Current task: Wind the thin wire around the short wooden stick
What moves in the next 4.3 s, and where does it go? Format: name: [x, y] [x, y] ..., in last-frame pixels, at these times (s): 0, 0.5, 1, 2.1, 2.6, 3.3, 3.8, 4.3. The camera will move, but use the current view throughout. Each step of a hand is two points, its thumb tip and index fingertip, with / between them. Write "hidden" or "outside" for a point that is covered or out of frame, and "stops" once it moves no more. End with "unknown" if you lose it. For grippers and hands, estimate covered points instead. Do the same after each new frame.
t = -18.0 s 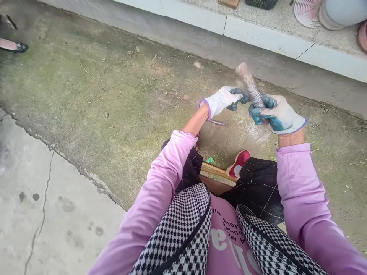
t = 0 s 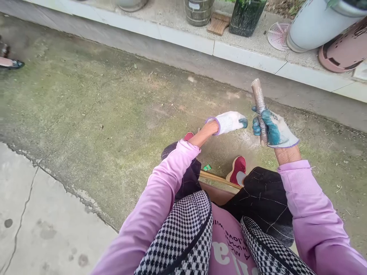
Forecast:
short wooden stick wound with wire: [260, 109] [256, 108] [233, 133] [233, 132] [244, 113] [242, 123] [248, 112] [245, 110]
right hand: [253, 111]/[253, 112] [246, 113]/[249, 110] [237, 143]/[236, 140] [236, 142]/[238, 139] [245, 122]/[246, 120] [246, 137]/[246, 135] [243, 113]/[243, 115] [241, 117]/[246, 117]

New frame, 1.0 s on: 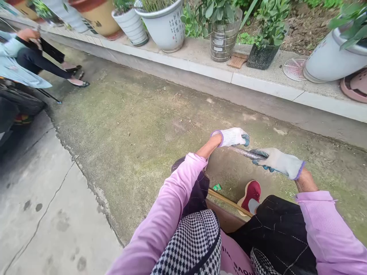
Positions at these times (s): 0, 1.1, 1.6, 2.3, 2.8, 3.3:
short wooden stick wound with wire: [247, 154] [247, 153] [259, 135] [256, 145] [263, 135] [260, 132]
right hand: [251, 164]/[250, 161] [250, 163]/[252, 160] [260, 144]/[262, 142] [260, 159]/[261, 157] [257, 135]/[258, 137] [256, 139]/[261, 139]

